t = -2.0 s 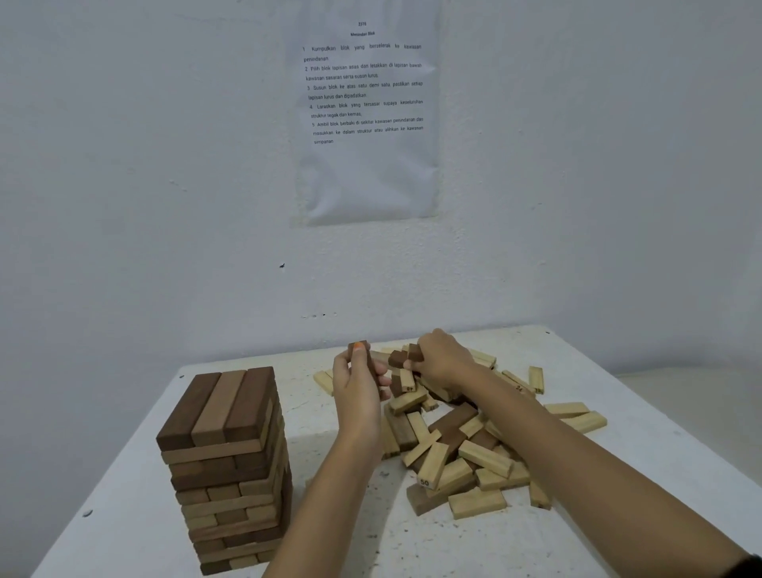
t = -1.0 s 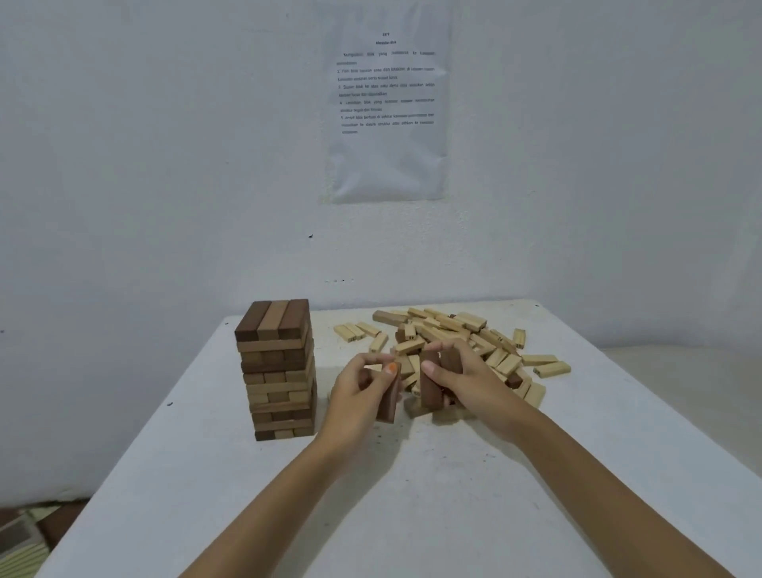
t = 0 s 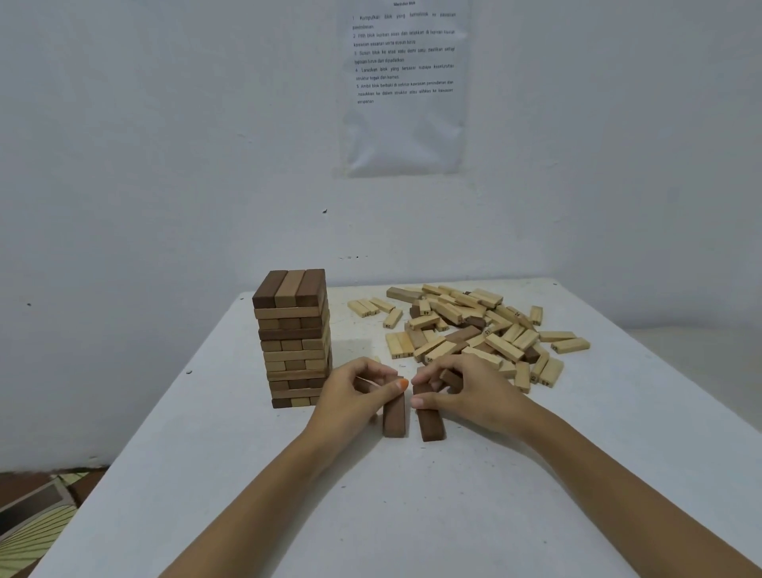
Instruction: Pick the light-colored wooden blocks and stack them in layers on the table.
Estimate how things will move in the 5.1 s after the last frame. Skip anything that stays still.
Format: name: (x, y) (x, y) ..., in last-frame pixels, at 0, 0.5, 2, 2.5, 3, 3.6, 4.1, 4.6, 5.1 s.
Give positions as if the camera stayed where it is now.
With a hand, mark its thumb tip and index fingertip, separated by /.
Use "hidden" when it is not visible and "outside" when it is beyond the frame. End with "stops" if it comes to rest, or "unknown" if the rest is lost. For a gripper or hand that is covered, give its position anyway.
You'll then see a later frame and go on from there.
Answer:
brown wooden block: (394, 414) (405, 420) (426, 425) (425, 419) (425, 419) (425, 421) (425, 421) (439, 389) (393, 260)
dark reddish-brown wooden block: (429, 414) (429, 415) (428, 403) (424, 401) (422, 400) (421, 401) (422, 402) (432, 369) (391, 253)
medium brown wooden block: (451, 380) (458, 397) (424, 390) (422, 388) (419, 387) (418, 390) (419, 389) (427, 358) (382, 238)
left hand: (406, 379)/(398, 373) (404, 387)/(395, 388) (436, 438)/(403, 370) (425, 423)/(391, 369) (424, 421)/(386, 367) (425, 435)/(400, 356) (417, 430)/(408, 371) (431, 402)/(413, 341) (385, 289)/(368, 231)
right hand: (407, 401)/(412, 383) (442, 373)/(415, 371) (455, 430)/(444, 361) (447, 427)/(449, 377) (442, 426)/(445, 374) (436, 428)/(420, 360) (442, 428)/(421, 367) (454, 392)/(433, 339) (425, 287)/(401, 236)

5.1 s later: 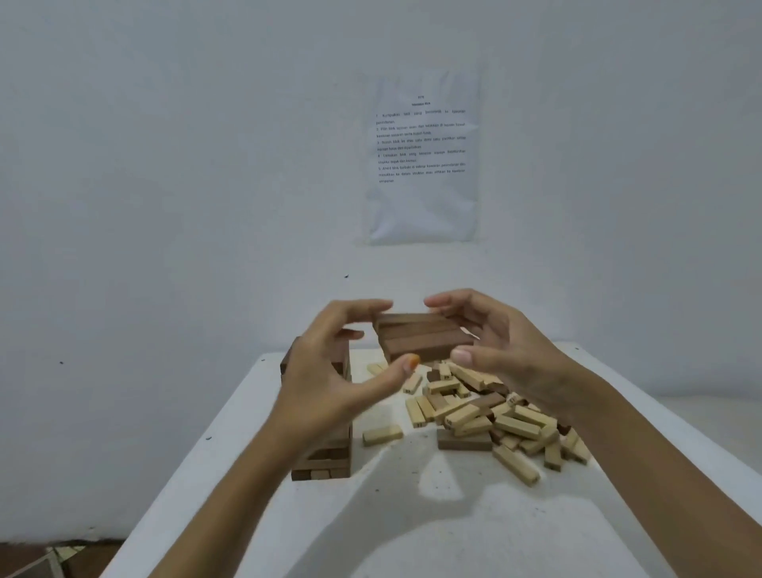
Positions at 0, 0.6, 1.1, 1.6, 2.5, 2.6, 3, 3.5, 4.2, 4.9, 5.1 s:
brown wooden block: (429, 347) (316, 327) (310, 344) (311, 348) stops
dark reddish-brown wooden block: (420, 330) (320, 316) (315, 332) (315, 337) stops
medium brown wooden block: (413, 319) (323, 308) (318, 324) (318, 329) stops
left hand: (413, 363)/(395, 305) (309, 341)/(305, 301) (303, 355)/(294, 312) (298, 357)/(296, 317) (285, 333)/(297, 314) (283, 333)/(294, 313) (276, 324)/(298, 309) (294, 299)/(321, 276) (463, 409)/(474, 407) (480, 444)/(469, 410) (480, 444)/(476, 410)
right hand: (450, 360)/(425, 308) (330, 339)/(333, 303) (322, 353)/(325, 315) (322, 362)/(324, 314) (324, 360)/(352, 321) (325, 359)/(352, 321) (322, 345)/(355, 311) (403, 238)/(383, 243) (501, 389)/(484, 391) (482, 414)/(481, 411) (478, 420)/(487, 431)

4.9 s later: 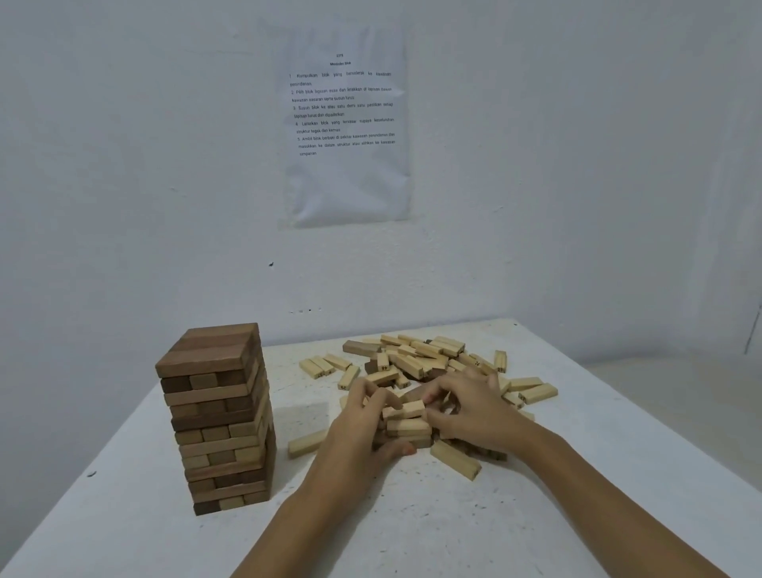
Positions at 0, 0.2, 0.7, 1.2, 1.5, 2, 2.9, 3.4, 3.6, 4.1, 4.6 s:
grayish tan wooden block: (407, 440) (404, 441) (366, 404) (368, 379) (375, 385) (387, 404) (364, 460) (365, 466) (370, 473) stops
brown wooden block: (418, 393) (426, 392) (449, 369) (447, 367) hidden hidden (395, 472) stops
reddish-brown wooden block: hidden hidden (428, 393) (428, 393) (425, 398) (424, 386) (414, 434) (423, 456) (415, 464) stops
left hand: (418, 440)/(405, 404) (418, 440)/(413, 403) (382, 390)/(388, 363) (375, 375)/(383, 380) (377, 377)/(389, 377) (389, 391)/(382, 366) (372, 445)/(367, 424) (372, 442)/(366, 420) (375, 446)/(371, 430) (378, 448)/(370, 430) (392, 512)/(384, 416)
right hand: (420, 405)/(418, 403) (415, 413)/(425, 423) (461, 346)/(446, 361) (427, 372)/(422, 367) (420, 388)/(413, 367) (427, 383)/(411, 359) (371, 445)/(384, 431) (402, 421)/(387, 431) (401, 434)/(396, 430) (395, 446)/(400, 433) (421, 498)/(381, 422)

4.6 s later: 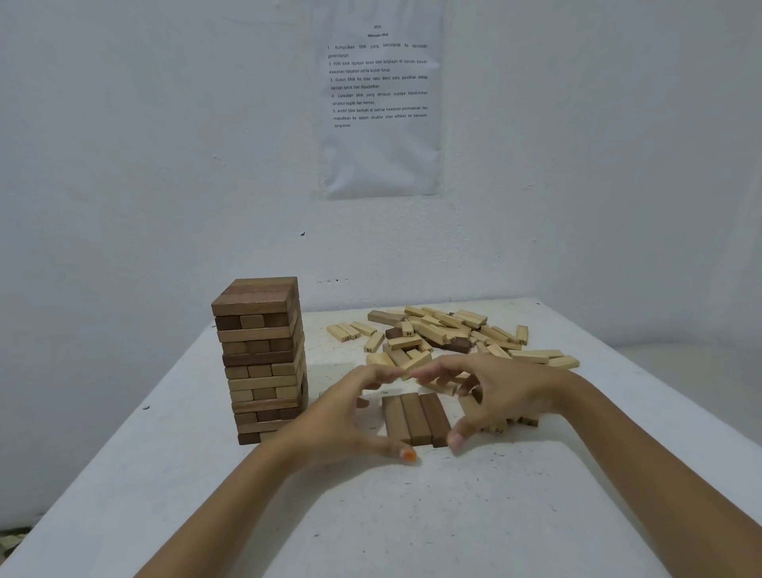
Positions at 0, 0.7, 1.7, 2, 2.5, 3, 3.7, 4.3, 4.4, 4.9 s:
grayish tan wooden block: (395, 421) (396, 420) (394, 419) (397, 411) (403, 345) (325, 248) (236, 275) (232, 282) stops
brown wooden block: (416, 418) (416, 418) (413, 416) (416, 409) (427, 343) (350, 245) (259, 273) (255, 279) stops
reddish-brown wooden block: (436, 418) (435, 415) (431, 413) (435, 406) (448, 341) (375, 244) (283, 272) (279, 278) stops
left hand: (416, 451)/(410, 369) (414, 448)/(406, 381) (416, 447)/(399, 383) (422, 442)/(401, 374) (432, 376)/(414, 300) (347, 278)/(340, 197) (246, 297)/(255, 241) (243, 302)/(257, 250) stops
right hand: (443, 442)/(406, 376) (434, 442)/(404, 359) (425, 442)/(402, 373) (426, 438)/(408, 376) (439, 378)/(425, 315) (358, 276)/(353, 219) (255, 291)/(263, 243) (253, 297)/(255, 248) (252, 301)/(254, 245) (254, 304)/(254, 247)

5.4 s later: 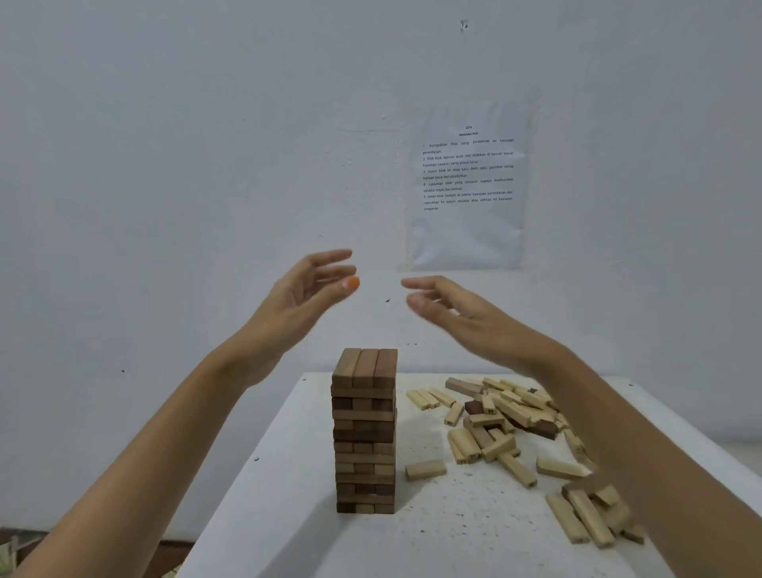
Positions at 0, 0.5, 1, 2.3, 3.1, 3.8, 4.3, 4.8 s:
light brown wooden block: (586, 486) (586, 486) (601, 480) hidden hidden (501, 458) (490, 549) (491, 562)
dark brown wooden block: (543, 428) (543, 428) (543, 428) (543, 428) (530, 425) (557, 456) (520, 531) (517, 564)
brown wooden block: hidden (643, 472) (635, 468) hidden hidden (579, 441) (551, 519) (546, 532)
left hand: (354, 284)/(356, 253) (527, 342)/(539, 322) (590, 464)/(594, 461) (493, 379)/(497, 382) (443, 390)/(450, 385) (504, 421)/(507, 421) (488, 511)/(491, 501) (486, 519)/(496, 508)
right hand: (415, 300)/(397, 282) (555, 341)/(538, 344) (639, 451)/(631, 458) (574, 376)/(567, 387) (536, 434)/(549, 428) (543, 450)/(533, 416) (508, 516)/(508, 493) (509, 521)/(503, 498)

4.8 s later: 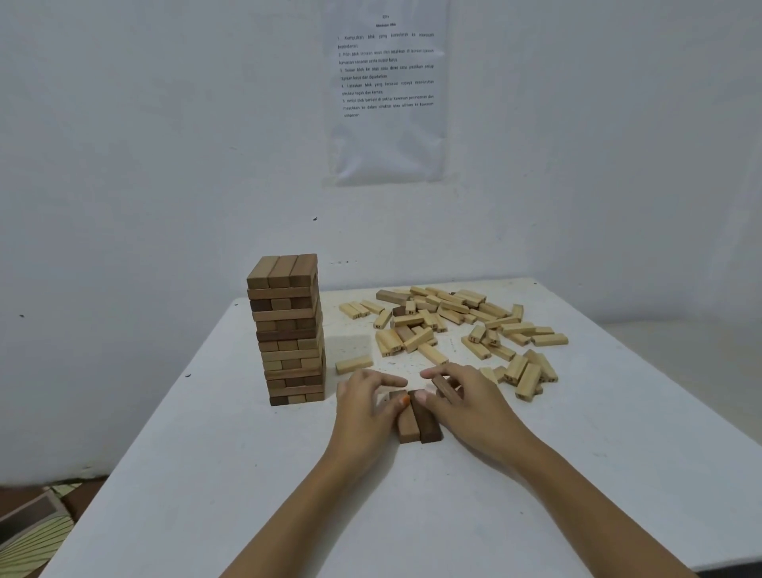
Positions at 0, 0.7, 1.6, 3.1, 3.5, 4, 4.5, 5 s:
light brown wooden block: (405, 420) (403, 417) (418, 419) (420, 413) (420, 414) (419, 413) (422, 413) (408, 349)
dark brown wooden block: (425, 417) (422, 416) (416, 403) (416, 396) (415, 395) (416, 395) (418, 394) (400, 328)
brown wooden block: (446, 389) (442, 415) (411, 390) (413, 384) (412, 382) (412, 382) (413, 381) (394, 313)
left hand: (402, 390)/(410, 380) (392, 394)/(396, 382) (425, 418)/(401, 371) (413, 414)/(382, 370) (418, 429)/(374, 360) (415, 425)/(397, 356) (413, 431)/(397, 363) (395, 374)/(377, 298)
right hand: (420, 387)/(416, 372) (432, 391)/(431, 382) (425, 427)/(395, 375) (433, 415)/(439, 367) (442, 429)/(439, 357) (432, 420)/(423, 351) (440, 422)/(425, 370) (429, 361)/(411, 301)

